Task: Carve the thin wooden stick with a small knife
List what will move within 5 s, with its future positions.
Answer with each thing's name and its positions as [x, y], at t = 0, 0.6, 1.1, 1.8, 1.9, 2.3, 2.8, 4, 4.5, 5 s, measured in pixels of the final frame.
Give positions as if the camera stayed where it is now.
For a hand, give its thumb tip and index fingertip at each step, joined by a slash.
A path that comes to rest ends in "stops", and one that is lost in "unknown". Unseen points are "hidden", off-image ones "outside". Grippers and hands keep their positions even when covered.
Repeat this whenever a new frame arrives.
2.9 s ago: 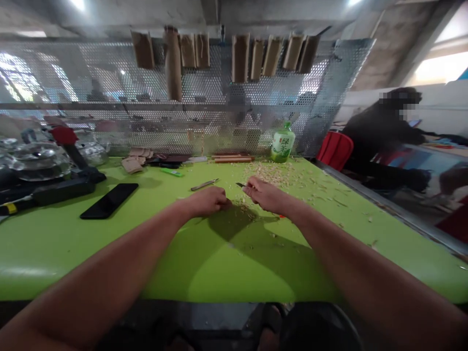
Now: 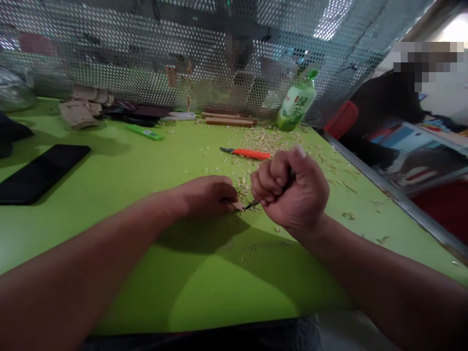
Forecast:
dark metal carving chisel: [269, 192] [262, 189] [267, 185] [270, 188] [271, 190] [274, 189] [273, 191] [273, 198] stops
right hand: [295, 141]/[288, 182] [291, 147]/[275, 180] [285, 156]/[271, 179] [275, 163]/[256, 151] [277, 166]/[261, 151] [294, 154]/[292, 156] [292, 157]/[290, 161] [275, 180]/[272, 184] [291, 188]/[292, 193] [284, 174]/[281, 181]

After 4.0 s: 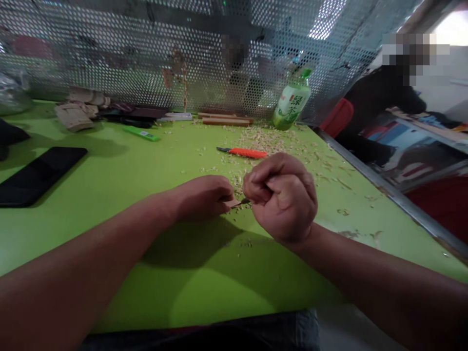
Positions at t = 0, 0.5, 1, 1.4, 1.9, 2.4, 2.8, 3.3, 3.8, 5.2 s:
right hand: [265, 178]/[261, 182] [279, 185]/[277, 190] [273, 172]/[270, 179] [272, 174]/[269, 179] [269, 180]/[267, 182] [272, 179]/[269, 184] [273, 182]/[271, 183] [274, 172]/[271, 182] [273, 178]/[271, 182] [272, 182]/[270, 181]

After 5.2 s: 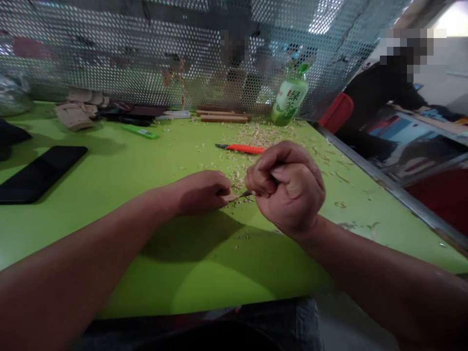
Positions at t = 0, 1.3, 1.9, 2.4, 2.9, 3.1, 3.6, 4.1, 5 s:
dark metal carving chisel: [261, 188] [261, 186] [258, 186] [253, 189] [263, 181] [268, 178] [259, 182] [258, 184] [255, 184]
left hand: [231, 199]/[220, 203] [229, 199]/[220, 203] [229, 199]/[220, 204] [228, 197]/[229, 197] [230, 192]/[220, 199] [233, 196]/[223, 202] [232, 197]/[220, 204] stops
right hand: [269, 171]/[266, 170] [273, 166]/[272, 171] [269, 173]/[265, 174] [262, 165]/[254, 166] [273, 145]/[262, 153] [283, 139]/[271, 149] [273, 151]/[260, 154] [269, 157]/[259, 157] [264, 165]/[257, 165]

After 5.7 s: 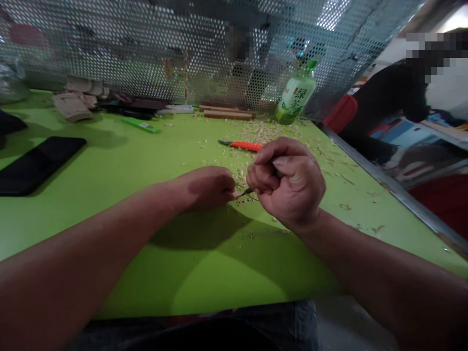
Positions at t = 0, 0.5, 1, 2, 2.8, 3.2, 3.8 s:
right hand: [272, 163]/[265, 162] [272, 164]/[265, 165] [271, 162]/[268, 167] [274, 161]/[268, 171] [275, 159]/[270, 170] [273, 160]/[265, 170] [265, 157]/[261, 164]

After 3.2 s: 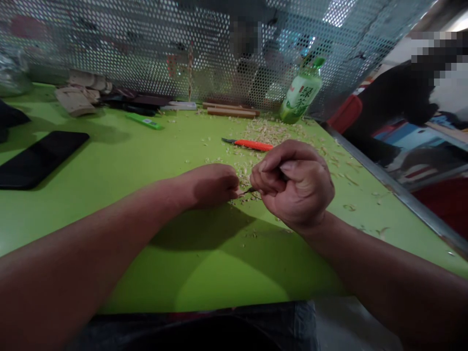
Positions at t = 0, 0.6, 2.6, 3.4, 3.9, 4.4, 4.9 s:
thin wooden stick: [238, 192] [238, 192] [233, 189] [202, 172] [206, 166] [207, 120] [214, 125]
orange-handled knife: [249, 144] [249, 144] [249, 144] [252, 143] [248, 146] [272, 122] [262, 150]
dark metal carving chisel: [265, 182] [262, 179] [266, 196] [305, 187] stops
left hand: [237, 193]/[225, 200] [237, 193]/[225, 199] [235, 188]/[230, 190] [232, 129]/[240, 139] [235, 121]/[243, 125] [228, 110]/[231, 114] [242, 124]/[234, 137]
right hand: [281, 160]/[273, 170] [272, 157]/[268, 163] [284, 176]/[275, 183] [262, 146]/[256, 143] [254, 158]/[249, 148] [266, 134]/[264, 129] [259, 149]/[255, 158]

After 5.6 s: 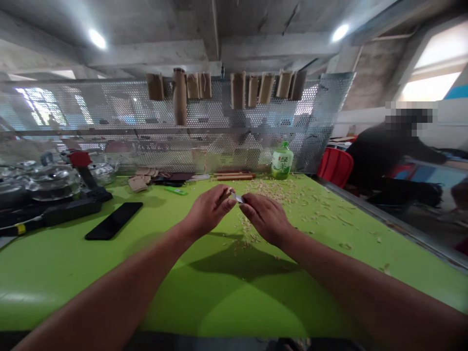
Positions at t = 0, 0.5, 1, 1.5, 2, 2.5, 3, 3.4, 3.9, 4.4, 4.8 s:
thin wooden stick: [224, 195] [226, 199] [210, 208] [230, 200] [230, 197] [231, 200] [230, 198] [230, 198] [227, 203] [231, 198] [233, 200]
left hand: [236, 199]/[232, 198] [239, 200]/[228, 205] [239, 203]/[228, 205] [239, 202]/[234, 202] [239, 199]/[231, 203] [242, 204]/[231, 206] [240, 201]/[228, 207] [239, 201]/[229, 205] [239, 202]/[230, 204] [239, 200]/[229, 207] [238, 199]/[226, 209]
right hand: [239, 205]/[243, 208] [236, 210]/[246, 216] [237, 211]/[247, 217] [237, 212]/[246, 218] [239, 205]/[250, 212] [237, 210]/[248, 218] [237, 208]/[249, 215] [238, 206]/[249, 216] [236, 209]/[248, 221] [237, 208]/[250, 217] [238, 207]/[251, 214]

